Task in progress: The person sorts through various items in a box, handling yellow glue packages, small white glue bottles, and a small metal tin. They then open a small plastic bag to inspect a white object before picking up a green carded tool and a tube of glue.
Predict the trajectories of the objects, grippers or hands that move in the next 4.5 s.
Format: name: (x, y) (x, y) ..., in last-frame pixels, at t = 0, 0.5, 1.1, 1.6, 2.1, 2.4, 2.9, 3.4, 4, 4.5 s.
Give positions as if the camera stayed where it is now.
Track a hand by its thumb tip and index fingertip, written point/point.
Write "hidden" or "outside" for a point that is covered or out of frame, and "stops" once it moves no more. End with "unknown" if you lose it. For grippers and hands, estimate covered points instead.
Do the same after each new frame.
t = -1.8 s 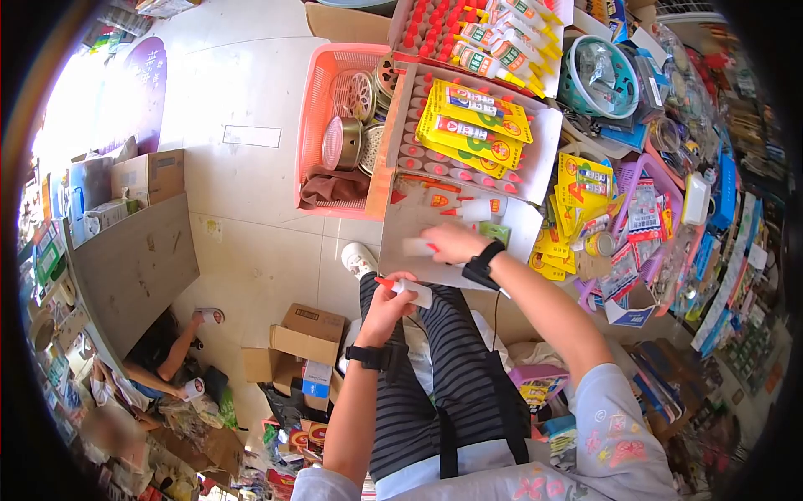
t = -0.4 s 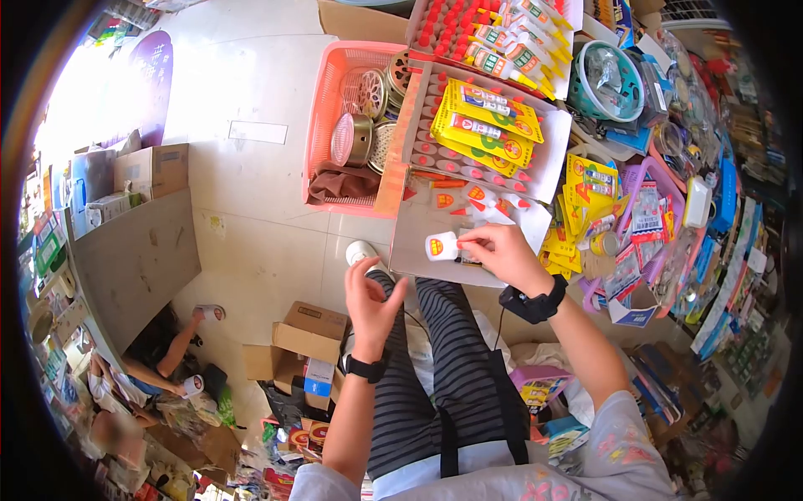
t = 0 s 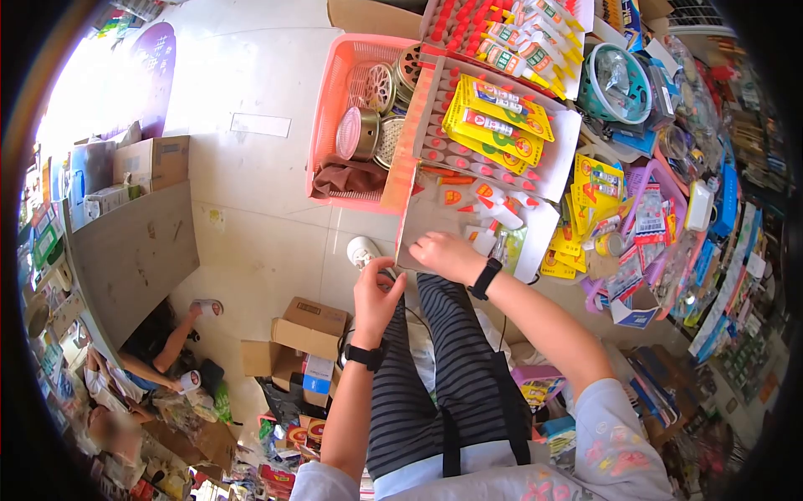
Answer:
small white glue bottle with red cap: (433, 246) (410, 251) (410, 252) (411, 250) (409, 252) (411, 249) (411, 250) hidden hidden hidden
small white glue bottle with red cap: (487, 209) (482, 209) (475, 208) (458, 221) (428, 235) (413, 242) stops
small white glue bottle with red cap: (453, 197) (453, 197) (453, 197) (453, 197) (453, 197) (453, 197) (453, 197) (451, 200) (439, 217) hidden
left hand: (403, 276)/(391, 261) (407, 268)/(401, 252) (409, 265)/(403, 267) (412, 256)/(405, 263) (412, 259)/(407, 264) (412, 258)/(407, 267) (415, 262)/(409, 260) (419, 260)/(414, 250) stops
right hand: (425, 257)/(424, 254) (474, 220)/(471, 213) (487, 209)/(487, 207) (484, 226)/(483, 221) (421, 251)/(421, 248) (422, 241)/(419, 236) (435, 235)/(423, 222) (463, 197)/(463, 192) (444, 224)/(446, 218) (434, 237)/(428, 221)

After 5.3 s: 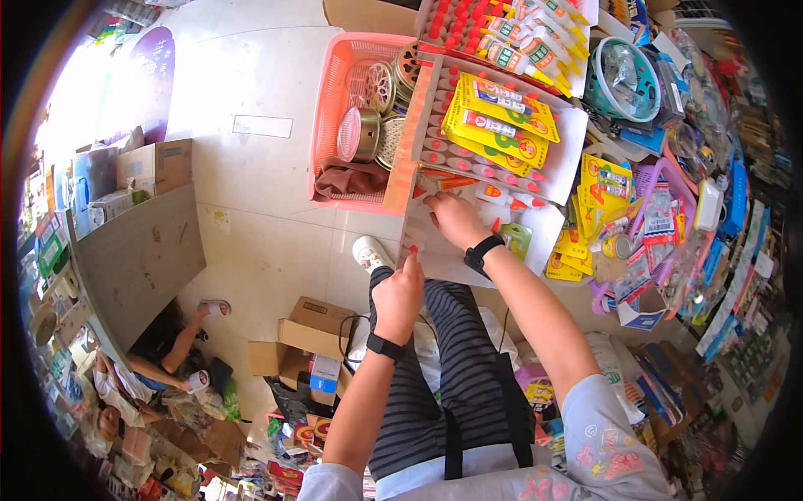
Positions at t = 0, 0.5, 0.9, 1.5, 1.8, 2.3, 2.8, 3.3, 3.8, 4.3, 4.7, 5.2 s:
small clear plastic bag of white pieces: hidden hidden hidden (443, 225) (449, 243) (426, 290) (443, 286) (443, 287) (446, 285) (440, 283) (424, 284) (414, 285)
left hand: (418, 265)/(415, 255) (410, 260)/(408, 254) (410, 259)/(407, 253) (431, 253)/(422, 237) (436, 254)/(437, 251) (422, 307)/(420, 306) (436, 304)/(439, 301) (441, 308)/(443, 302) (446, 308)/(445, 301) (438, 304)/(437, 298) (428, 303)/(424, 299) (411, 304)/(406, 301)
right hand: (436, 214)/(428, 206) (430, 219)/(429, 214) (433, 188)/(433, 186) (455, 231)/(457, 230) (461, 252)/(455, 249) (452, 321)/(455, 305) (453, 313)/(456, 295) (457, 312)/(457, 298) (457, 313)/(460, 296) (449, 309)/(453, 295) (437, 307)/(440, 293) (423, 308)/(426, 293)

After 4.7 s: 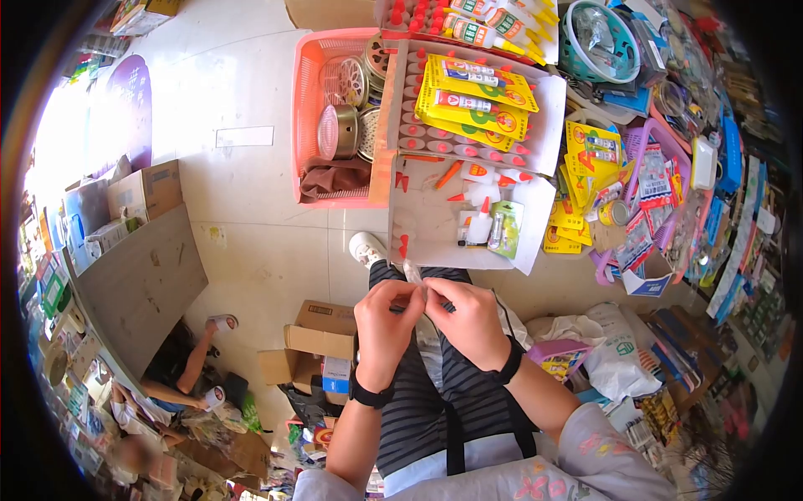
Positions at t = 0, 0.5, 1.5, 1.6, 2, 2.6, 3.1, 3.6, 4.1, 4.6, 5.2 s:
small clear plastic bag of white pieces: (413, 273) (403, 275) (393, 310) (393, 310) (395, 307) (393, 299) (393, 297) (398, 304) stops
left hand: (420, 292)/(415, 288) (402, 294)/(397, 292) (412, 321)/(420, 293) (406, 317)/(417, 294) (398, 315)/(416, 299) (399, 302)/(405, 291) (410, 311)/(393, 284) (422, 317)/(391, 287) (418, 318)/(386, 290) stops
right hand: (429, 295)/(430, 280) (414, 297)/(416, 282) (407, 329)/(402, 311) (405, 329)/(399, 307) (413, 329)/(403, 306) (442, 223)/(443, 221) (422, 230)/(421, 226) (412, 313)/(409, 300) (437, 210)/(433, 198) (416, 173)/(412, 167) (415, 180)/(416, 178)

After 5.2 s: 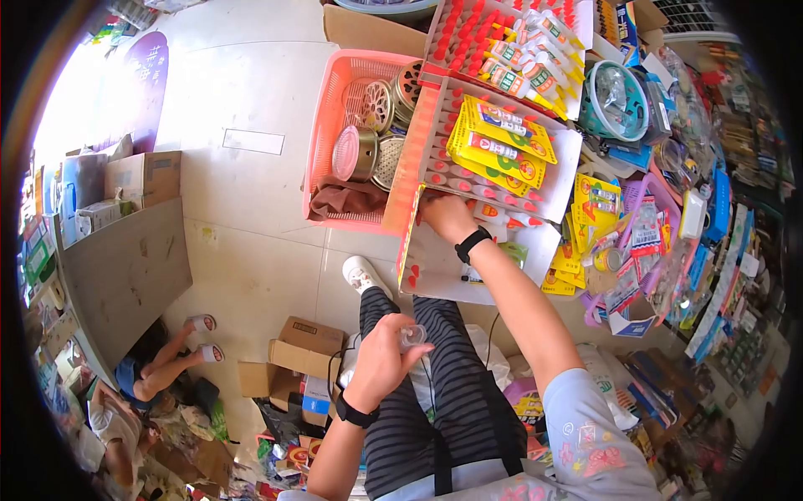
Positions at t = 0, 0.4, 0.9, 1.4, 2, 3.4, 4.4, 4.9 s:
small clear plastic bag of white pieces: (413, 336) (412, 335) (414, 332) (414, 326) (424, 322) (418, 333) (430, 314) (431, 320)
left hand: (429, 348)/(406, 320) (432, 349)/(407, 322) (429, 345)/(406, 319) (430, 339)/(407, 313) (441, 333)/(417, 306) (431, 340)/(411, 318) (451, 307)/(440, 292) (450, 312)/(442, 299)
right hand: (431, 213)/(431, 211) (428, 210)/(422, 204) (438, 215)/(440, 214) (471, 247)/(476, 240) (467, 315)/(464, 306) (470, 245)/(468, 239) (475, 303)/(475, 285) (480, 308)/(483, 298)

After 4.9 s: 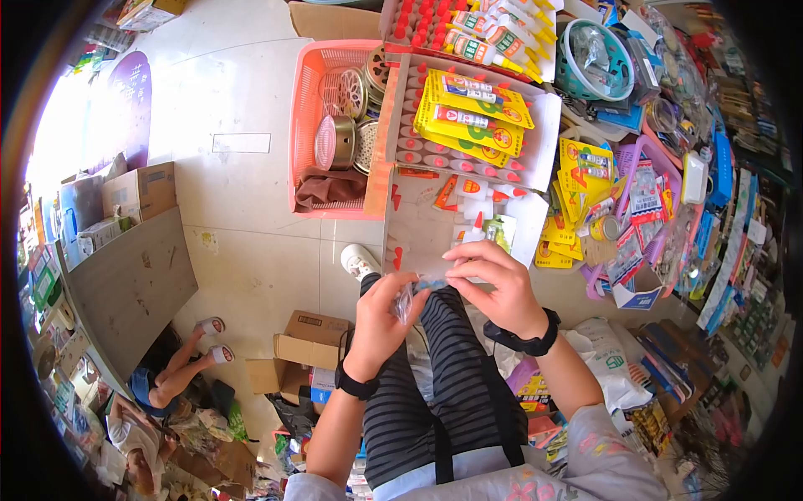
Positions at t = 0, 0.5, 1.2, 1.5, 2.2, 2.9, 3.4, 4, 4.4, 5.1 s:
small clear plastic bag of white pieces: (404, 302) (387, 309) (359, 308) (358, 314) (374, 317) (388, 289) hidden hidden hidden hidden
small clear plastic bag with bluish contents: (432, 283) (439, 280) (382, 283) (382, 293) (403, 291) (443, 274) (429, 279) (428, 294) stops
green carded blister pack: (498, 233) (498, 233) (488, 232) (480, 228) hidden hidden hidden hidden hidden hidden
left hand: (424, 292)/(414, 279) (414, 302)/(404, 288) (375, 296)/(369, 294) (375, 304)/(369, 301) (396, 302)/(390, 301) (415, 294)/(397, 262) (413, 291)/(410, 282) (418, 302)/(414, 296) (422, 307)/(422, 299) (419, 310)/(417, 304)
right hand: (453, 285)/(453, 275) (456, 292)/(455, 285) (485, 229)/(497, 207) (481, 226)/(487, 210) (449, 271)/(447, 251) (459, 275)/(456, 270) (436, 296)/(436, 279) (437, 308)/(440, 298) (441, 310)/(443, 301) (451, 311)/(455, 302)

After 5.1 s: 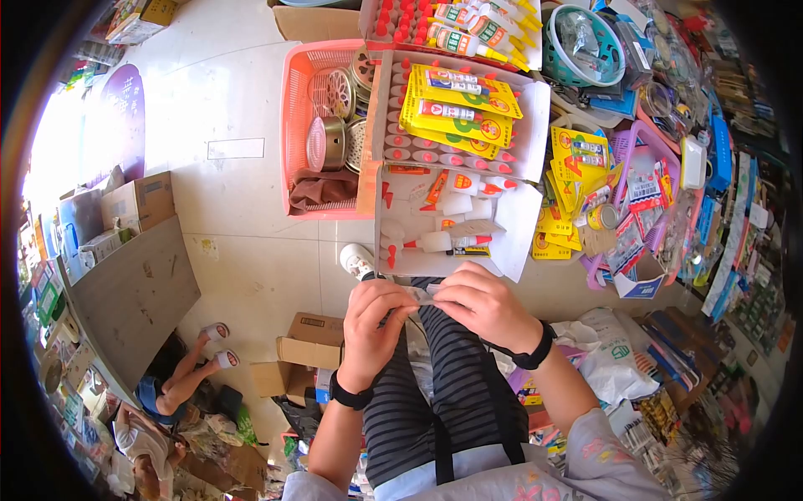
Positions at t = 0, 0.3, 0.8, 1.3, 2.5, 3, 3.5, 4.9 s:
small white glue bottle with red cap: (434, 240) (434, 240) (434, 240) (434, 240) (434, 240) (434, 240) (391, 232) (390, 227)
small clear plastic bag with bluish contents: (422, 296) (425, 299) (488, 209) (488, 214) (488, 214) (488, 214) (488, 214) hidden
left hand: (410, 308)/(407, 302) (413, 310)/(413, 300) (385, 288)/(371, 266) (382, 284)/(372, 270) (385, 275)/(382, 262) (383, 271)/(381, 260) (382, 270)/(380, 260) (373, 272)/(370, 263)
right hand: (442, 308)/(445, 300) (440, 312)/(442, 304) (501, 232)/(499, 227) (404, 213)/(399, 206) (400, 208)/(397, 201) (458, 200)/(457, 195) (410, 249)/(412, 245) (486, 211)/(481, 202)

